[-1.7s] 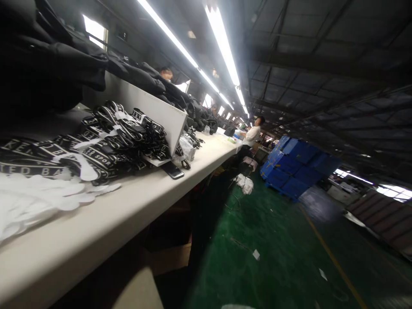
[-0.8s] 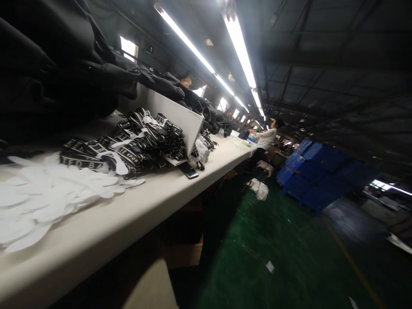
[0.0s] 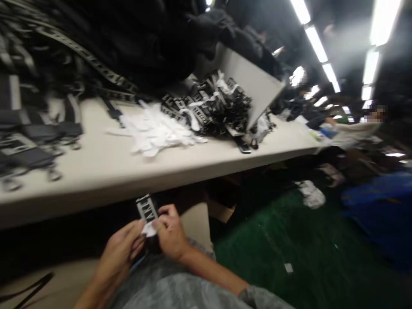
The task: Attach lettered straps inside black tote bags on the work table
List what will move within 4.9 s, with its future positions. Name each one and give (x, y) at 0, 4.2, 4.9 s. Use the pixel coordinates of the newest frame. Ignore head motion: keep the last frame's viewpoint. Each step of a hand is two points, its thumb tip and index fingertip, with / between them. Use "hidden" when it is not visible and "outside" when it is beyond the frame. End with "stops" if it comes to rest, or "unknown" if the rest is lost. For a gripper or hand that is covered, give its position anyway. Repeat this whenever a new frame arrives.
black lettered strap: hidden (113, 260) (65, 204)
right hand: (151, 227)/(150, 237) (122, 246)/(123, 241) (139, 202)/(124, 198)

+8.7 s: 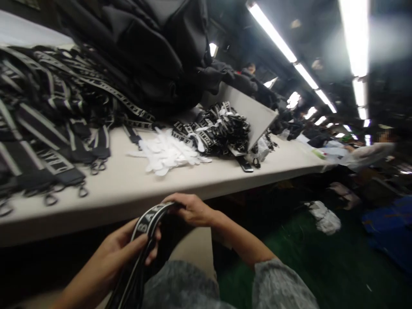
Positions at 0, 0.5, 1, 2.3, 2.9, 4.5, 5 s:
black lettered strap: (147, 230) (148, 227) (132, 226) (129, 226) (145, 211) (83, 272) (124, 269)
white paper tie: hidden hidden hidden hidden hidden (147, 142) (130, 257)
left hand: (152, 235)/(158, 233) (125, 223)/(135, 213) (133, 217)/(141, 200) (140, 209)/(138, 195) (151, 222)/(151, 213) (74, 292)/(92, 273) (129, 258)/(141, 265)
right hand: (171, 212)/(160, 208) (163, 236)/(155, 223) (136, 245)/(138, 221) (135, 246)/(140, 243) (144, 229)/(155, 222) (140, 143)/(144, 147) (140, 255)/(148, 256)

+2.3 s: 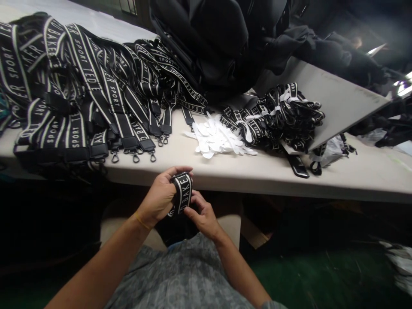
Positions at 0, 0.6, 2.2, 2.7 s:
black lettered strap: (182, 193) (192, 184) (151, 214) (174, 224)
white paper tie: hidden hidden (203, 122) (178, 217)
left hand: (192, 182)/(190, 169) (197, 196)/(196, 187) (146, 225)/(155, 217) (178, 218)/(185, 226)
right hand: (184, 210)/(186, 209) (191, 199)/(199, 196) (197, 122)/(199, 126) (185, 218)/(190, 221)

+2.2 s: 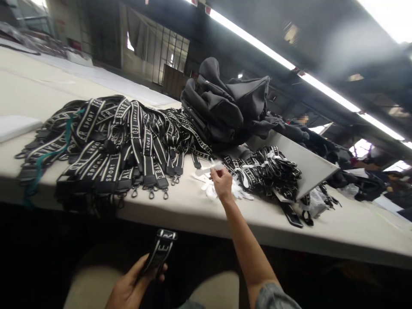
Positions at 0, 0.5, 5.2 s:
black lettered strap: (158, 255) (179, 270) outside
white paper tie: (214, 169) (183, 262) (177, 300)
left hand: (155, 267)/(159, 260) (186, 261)/(188, 274) unknown
right hand: (210, 169)/(210, 172) (190, 264)/(192, 270) (176, 304)/(179, 299)

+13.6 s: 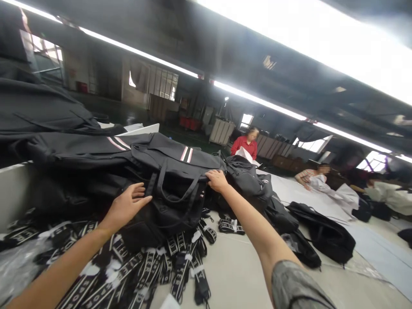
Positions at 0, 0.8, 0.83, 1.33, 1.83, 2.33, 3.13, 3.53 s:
black tote bag with stripes: (177, 182) (310, 285) (316, 301) outside outside outside outside outside
left hand: (152, 194)/(145, 184) (292, 302)/(273, 299) outside/(279, 302) outside unknown
right hand: (208, 182)/(206, 177) (404, 306)/(394, 295) outside outside outside outside outside outside

